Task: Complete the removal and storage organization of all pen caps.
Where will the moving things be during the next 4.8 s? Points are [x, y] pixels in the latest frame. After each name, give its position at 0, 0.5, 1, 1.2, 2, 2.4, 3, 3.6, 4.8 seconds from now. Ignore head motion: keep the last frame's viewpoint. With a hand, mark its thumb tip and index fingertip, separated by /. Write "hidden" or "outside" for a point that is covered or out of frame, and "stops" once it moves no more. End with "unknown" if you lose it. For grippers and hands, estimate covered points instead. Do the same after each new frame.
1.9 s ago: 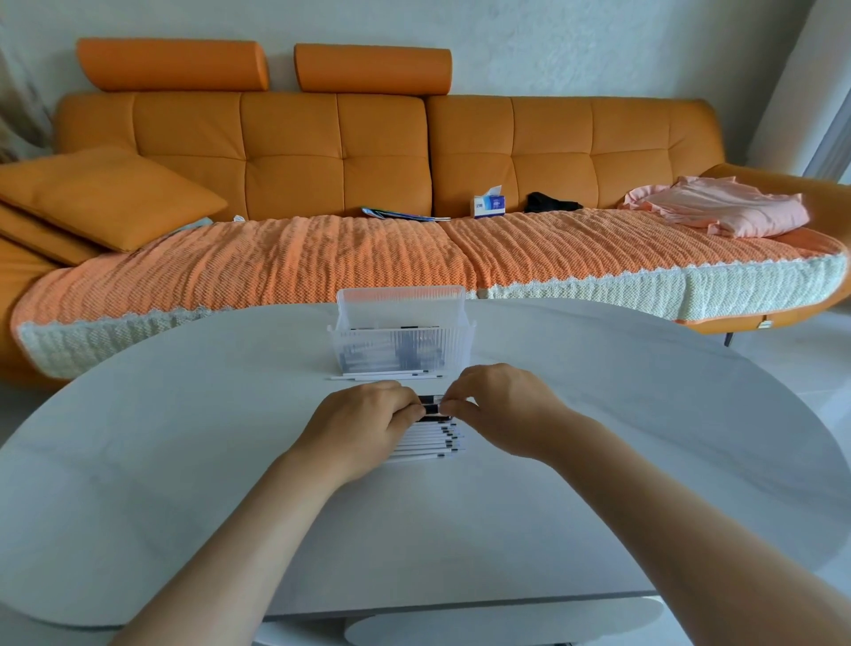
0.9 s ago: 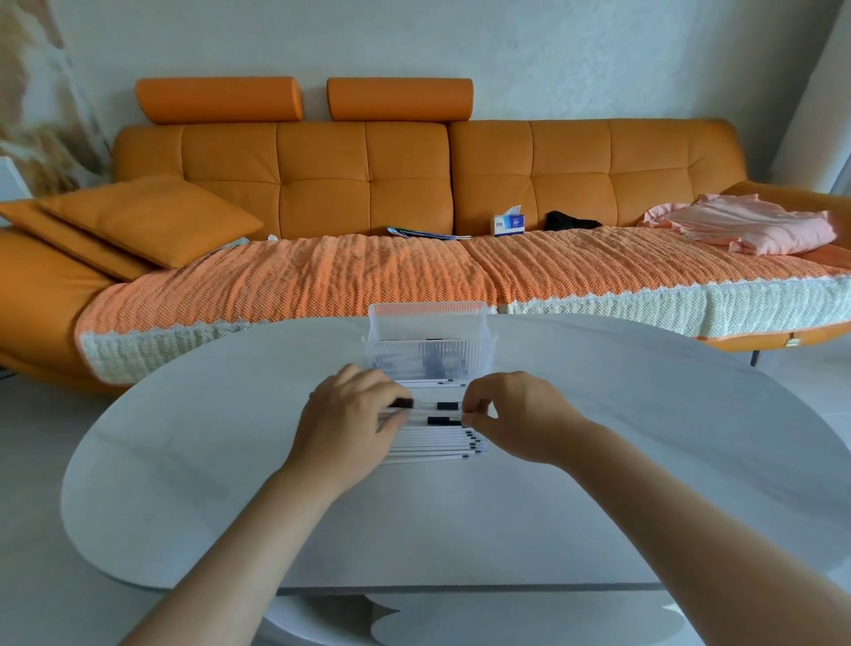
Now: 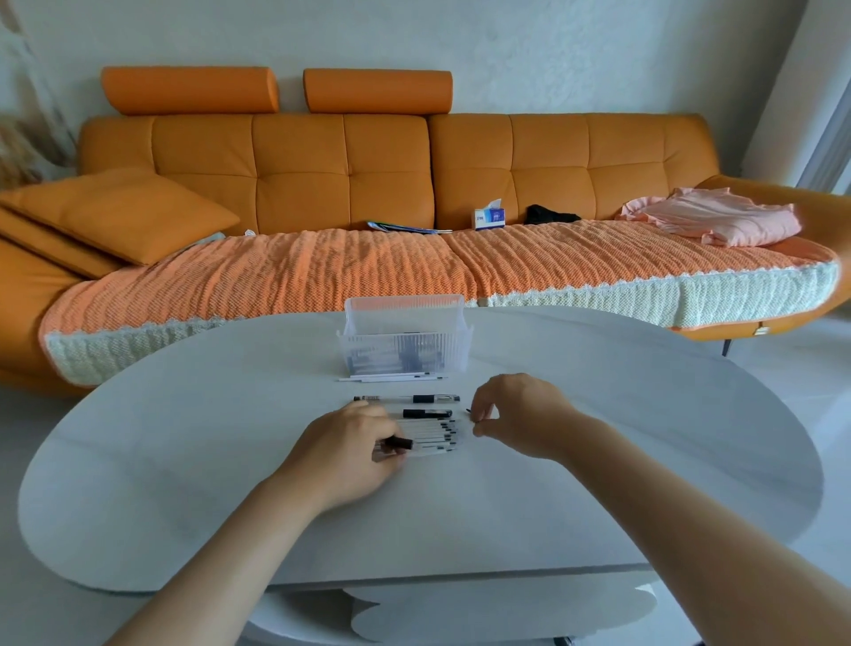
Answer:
clear pen with black grip: [386, 444] [386, 430] [377, 420] [370, 410] [378, 390] [364, 387] [362, 394] [362, 420] [420, 411]
white ink refill: [388, 380] [388, 380] [386, 380] [392, 382] [425, 392] [421, 379] [414, 392] [414, 412] hidden
left hand: [403, 449]/[402, 445] [405, 446]/[409, 424] [395, 419]/[392, 415] [386, 408]/[385, 406] [390, 394]/[386, 393] [377, 384]/[381, 380] [367, 392]/[383, 393] [388, 418]/[398, 408] [447, 410]/[440, 412]
right hand: [472, 424]/[473, 417] [464, 382]/[451, 378] [440, 373]/[436, 379] [441, 370]/[439, 380] [436, 390]/[420, 391] [469, 378]/[453, 385] [465, 386]/[447, 389] [449, 410]/[441, 407] [462, 407]/[460, 422]

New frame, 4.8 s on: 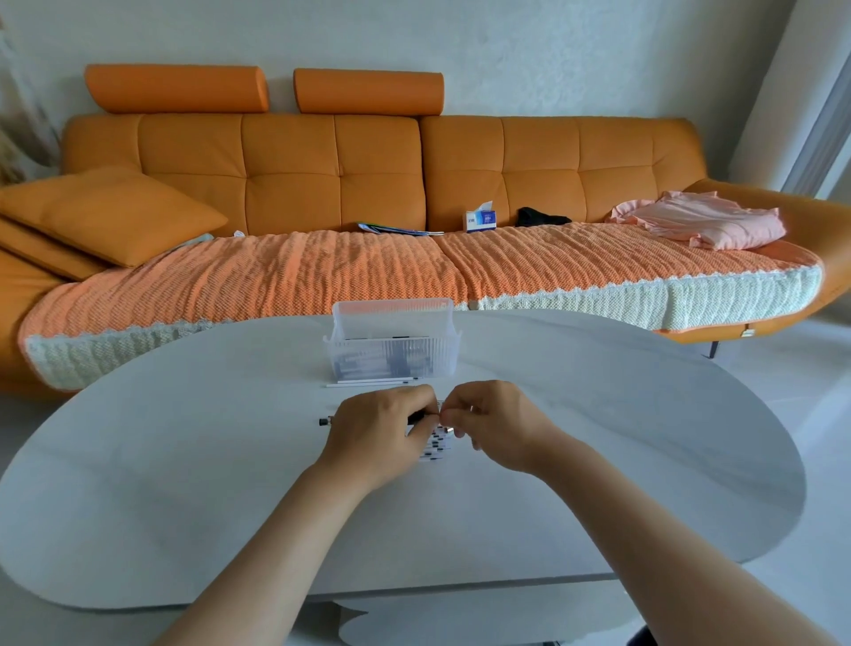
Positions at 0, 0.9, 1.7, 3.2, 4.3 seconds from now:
clear pen with black grip: [407, 418] [395, 424] [382, 422] [393, 420] [400, 418]
small silver pen tip: hidden [454, 428] [436, 415] [420, 416] [428, 415]
left hand: [433, 417]/[427, 420] [419, 421]/[417, 417] [404, 419]/[408, 413] [415, 420]/[410, 420] [426, 419]/[425, 418]
right hand: [449, 414]/[447, 429] [469, 434]/[458, 429] [439, 412]/[436, 408] [422, 417]/[419, 413] [428, 410]/[433, 422]

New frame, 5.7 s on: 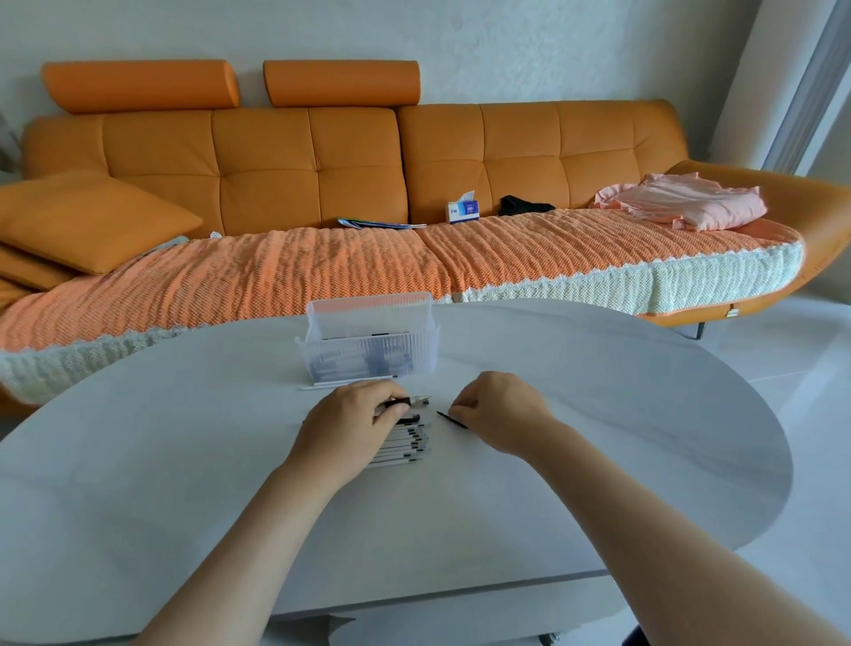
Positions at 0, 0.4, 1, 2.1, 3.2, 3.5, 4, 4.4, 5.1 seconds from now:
clear pen with black grip: [388, 404] [382, 401] [395, 405] [366, 337] stops
clear pen cap with black clip: [453, 418] [444, 396] [426, 402] [380, 339] hidden hidden hidden hidden hidden
left hand: [402, 401]/[406, 399] [399, 402]/[400, 399] [394, 407]/[410, 406] [309, 356]/[298, 324] [366, 392]/[369, 373] [398, 445]/[395, 442] [384, 463]/[385, 469] [384, 457]/[393, 464] [398, 435]/[394, 435]
right hand: [453, 404]/[456, 415] [444, 392]/[438, 388] [417, 397]/[415, 399] [391, 335]/[376, 330] [406, 342]/[390, 350] [443, 414]/[441, 414] [452, 436]/[453, 424] [461, 432]/[457, 436] [450, 440]/[445, 432]

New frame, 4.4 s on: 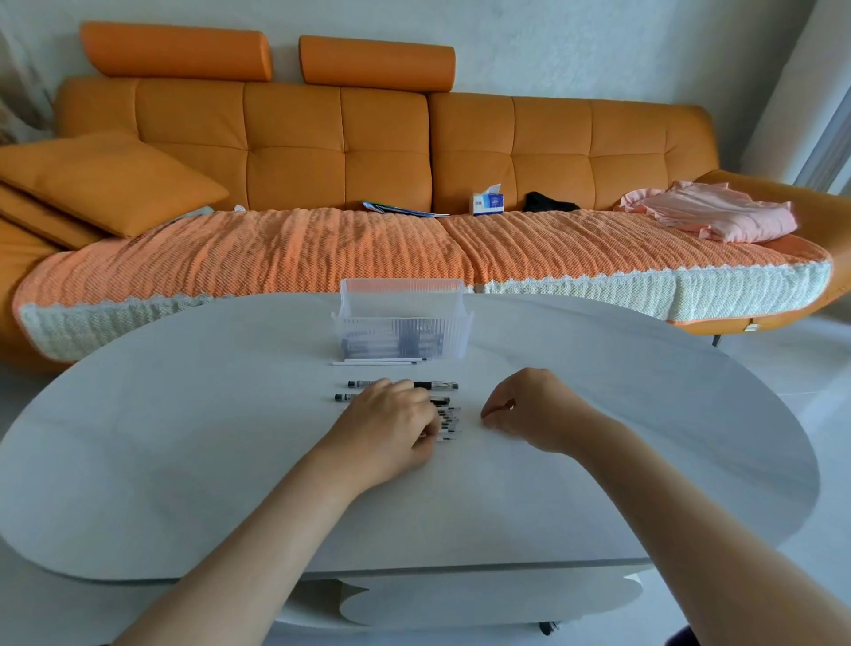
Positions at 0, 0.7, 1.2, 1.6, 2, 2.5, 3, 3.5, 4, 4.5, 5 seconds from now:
clear pen with black grip: [403, 385] [403, 385] [403, 385] [403, 385] [403, 385] [400, 384] [406, 383] [411, 393] [421, 389] [392, 382] [412, 398]
clear pen cap with black clip: [444, 386] [444, 386] [444, 386] [444, 386] [442, 386] [439, 387] [440, 381] [432, 393] [435, 388] [487, 394] [474, 413]
small silver pen tip: hidden hidden hidden hidden hidden hidden hidden hidden hidden [431, 381] [452, 400]
left hand: [417, 435]/[426, 442] [434, 414]/[430, 414] [425, 407]/[427, 410] [424, 408]/[425, 418] [419, 420]/[422, 420] [426, 441]/[427, 434] [396, 392]/[399, 361] [415, 393]/[414, 389] [418, 388]/[414, 390] [401, 385]/[400, 378] [422, 397]/[422, 392]
right hand: [492, 417]/[487, 422] [481, 424]/[475, 416] [449, 410]/[449, 413] [441, 408]/[440, 416] [429, 373]/[424, 381] [437, 377]/[432, 377] [443, 369]/[432, 375] [430, 388]/[428, 400] [435, 386]/[446, 400] [482, 393]/[471, 393] [469, 394]/[460, 384]

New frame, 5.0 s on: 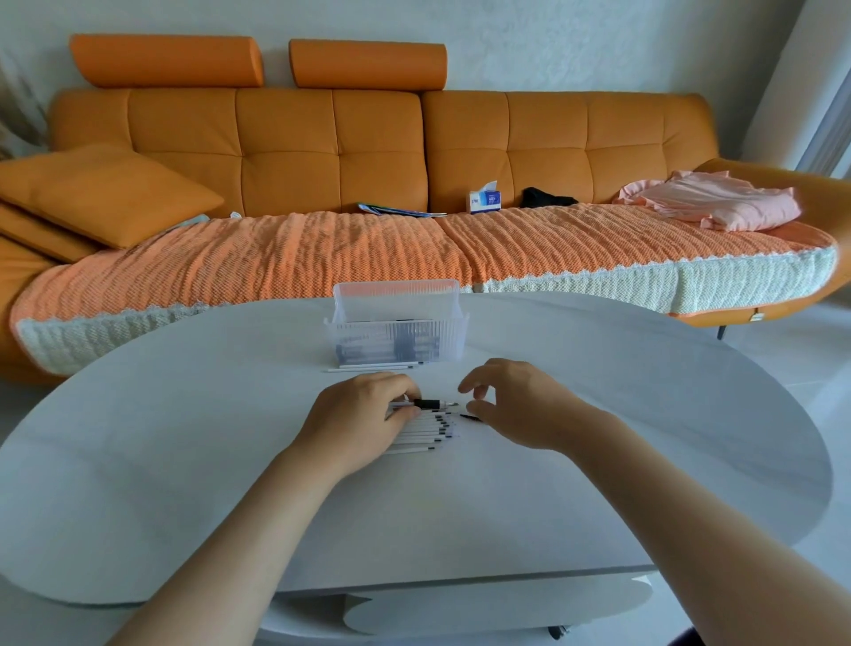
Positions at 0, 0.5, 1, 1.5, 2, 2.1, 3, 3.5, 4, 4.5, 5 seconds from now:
clear pen with black grip: [408, 404] [410, 400] [405, 400] [409, 406] [412, 409] [422, 408] [316, 391] [354, 433] [370, 441] [370, 433] [342, 405]
white ink refill: [372, 369] [372, 369] [372, 369] [372, 369] [372, 369] [372, 369] [372, 369] [372, 369] [372, 369] [372, 369] [311, 378]
small silver pen tip: [448, 405] [444, 402] [436, 401] [437, 407] [444, 409] [443, 407] [453, 406] [458, 405] [468, 401] hidden hidden
left hand: [417, 403]/[417, 397] [420, 405]/[417, 400] [415, 397]/[412, 397] [417, 402]/[413, 405] [426, 407]/[419, 408] [420, 399]/[416, 415] [327, 397]/[320, 399] [372, 433]/[376, 431] [396, 457]/[397, 439] [392, 444]/[393, 427] [356, 404]/[355, 404]
right hand: [466, 398]/[457, 388] [445, 395]/[444, 408] [431, 395]/[428, 398] [435, 402]/[435, 408] [439, 414]/[446, 409] [438, 412]/[444, 407] [439, 404]/[441, 411] [459, 401]/[453, 400] [469, 397]/[464, 395] [447, 368]/[437, 362] [402, 370]/[393, 362]

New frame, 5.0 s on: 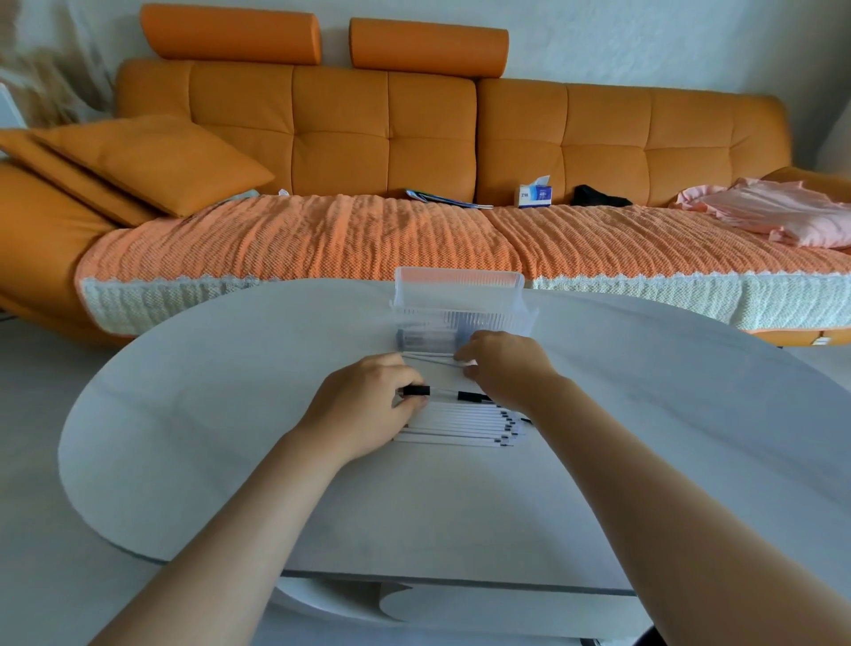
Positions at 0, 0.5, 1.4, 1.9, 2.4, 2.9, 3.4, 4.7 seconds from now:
clear pen with black grip: [406, 390] [398, 366] [455, 357] [444, 368] [449, 378] [449, 380] [462, 390] [486, 385]
white ink refill: [436, 360] [450, 360] [511, 371] [512, 367] [510, 376] [508, 377] [500, 386] hidden
left hand: [424, 391]/[421, 390] [416, 368]/[418, 349] [473, 358]/[477, 342] [457, 369]/[466, 360] [466, 376]/[480, 359] [468, 377]/[475, 367] [493, 392]/[490, 385] [507, 388]/[508, 384]
right hand: [464, 361]/[453, 351] [486, 353]/[481, 362] [555, 369]/[530, 377] [557, 366]/[529, 373] [537, 374]/[514, 370] [538, 379]/[537, 380] [507, 386]/[500, 384] [557, 410]/[548, 404]

